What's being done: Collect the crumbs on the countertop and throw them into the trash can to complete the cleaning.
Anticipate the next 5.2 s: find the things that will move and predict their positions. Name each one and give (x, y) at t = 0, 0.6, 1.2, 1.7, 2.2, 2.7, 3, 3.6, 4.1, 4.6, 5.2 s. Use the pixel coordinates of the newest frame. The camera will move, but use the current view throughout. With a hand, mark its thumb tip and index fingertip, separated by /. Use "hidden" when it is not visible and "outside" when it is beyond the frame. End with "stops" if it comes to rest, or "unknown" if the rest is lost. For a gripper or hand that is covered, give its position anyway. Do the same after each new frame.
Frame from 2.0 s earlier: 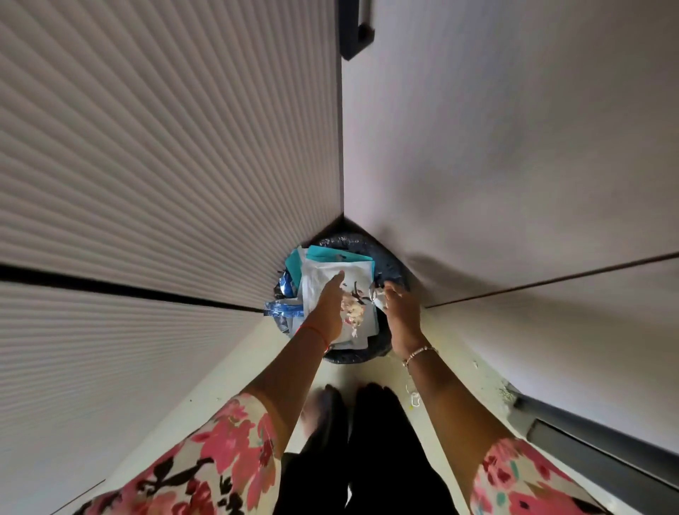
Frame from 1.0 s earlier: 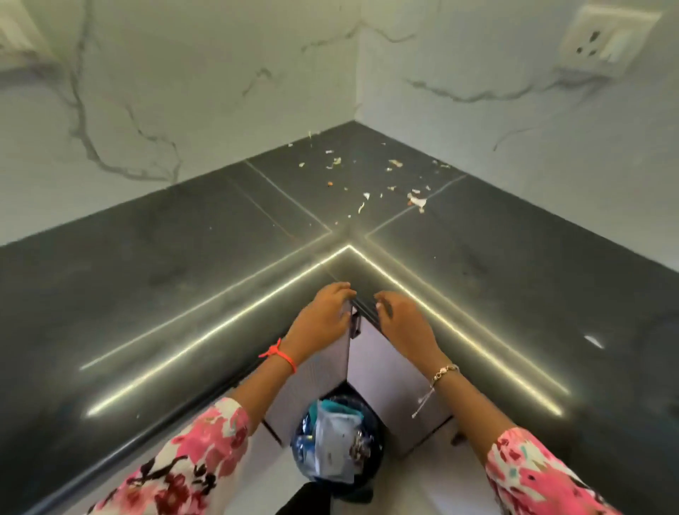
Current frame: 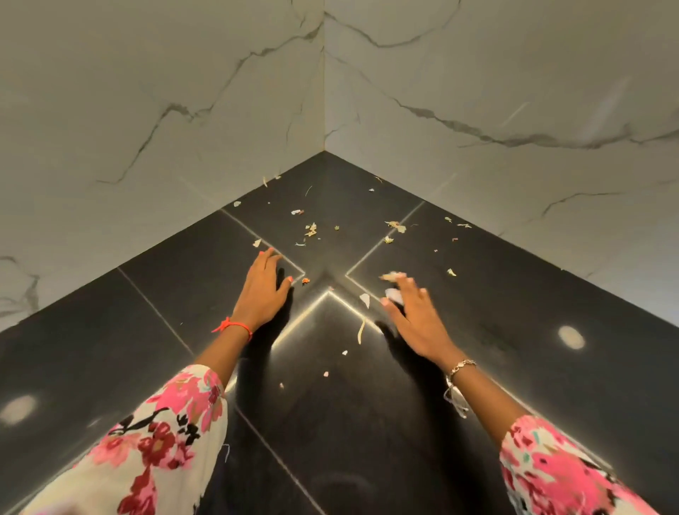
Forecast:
pile of crumbs and paper scraps: (355, 260) (353, 268) (341, 272) (345, 289) (345, 279) (341, 274) (342, 274) (339, 267) (350, 279) (346, 284) (349, 301)
left hand: (289, 276)/(280, 254) (293, 262)/(280, 243) (295, 261)/(281, 241) (242, 236)/(232, 223) (240, 232)/(226, 217) (239, 232)/(224, 214) (239, 231)/(224, 214) (240, 231)/(224, 214) (232, 235)/(223, 215) (232, 235)/(223, 217) (269, 264)/(260, 246)
right hand: (383, 299)/(389, 276) (387, 250)/(391, 231) (354, 254)/(357, 230) (352, 190)/(369, 177) (298, 211)/(301, 191) (266, 191)/(268, 189) (262, 197)/(259, 191) (251, 204)/(242, 207) (276, 231)/(266, 241) (294, 245)/(285, 256) (342, 258)/(326, 248)

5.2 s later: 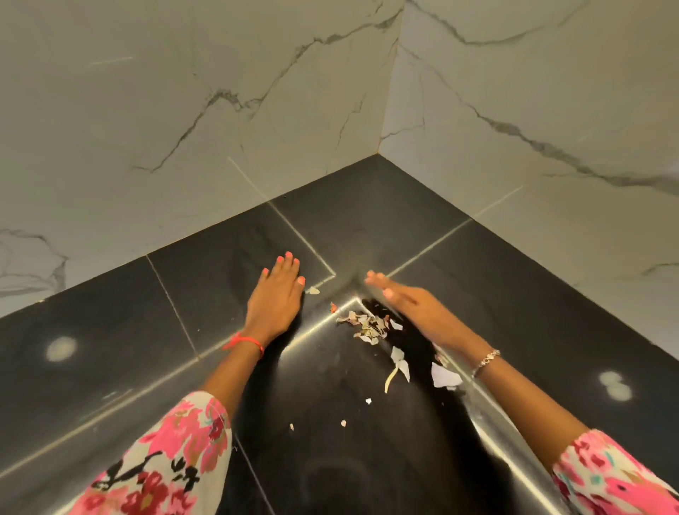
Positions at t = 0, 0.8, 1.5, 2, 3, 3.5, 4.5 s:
pile of crumbs and paper scraps: (380, 334) (379, 343) (351, 389) (355, 414) (355, 446) (317, 493) outside
left hand: (298, 277)/(293, 255) (285, 339)/(285, 308) (284, 340)/(283, 307) (285, 340)/(283, 308) (267, 417)/(295, 397) (317, 444)/(357, 441) (295, 490)/(301, 501)
right hand: (382, 292)/(364, 275) (399, 306)/(419, 279) (326, 334)/(330, 303) (427, 405)/(426, 372) (369, 456)/(352, 425) (327, 498)/(311, 461) outside/(349, 474)

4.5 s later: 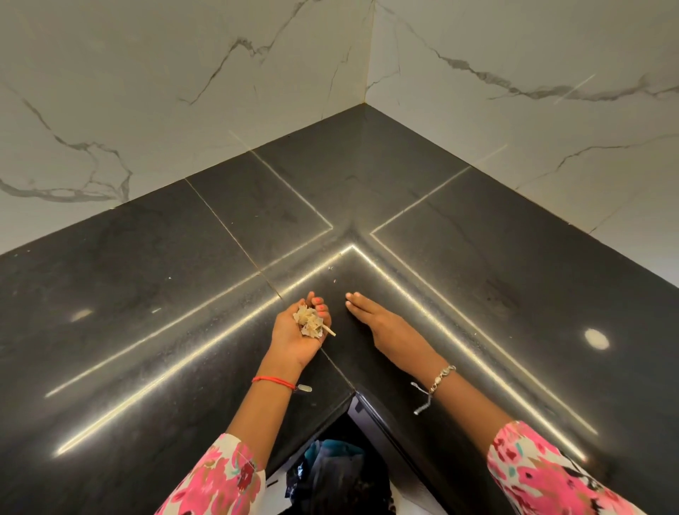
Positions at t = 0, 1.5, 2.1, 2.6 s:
pile of crumbs and paper scraps: (310, 322) (306, 343) (344, 463) (347, 479)
left hand: (310, 299)/(315, 294) (304, 317)/(311, 313) (343, 442)/(358, 438) (351, 452)/(360, 462)
right hand: (371, 321)/(345, 294) (325, 274)/(323, 249) (346, 400)/(329, 368) (380, 471)/(363, 450)

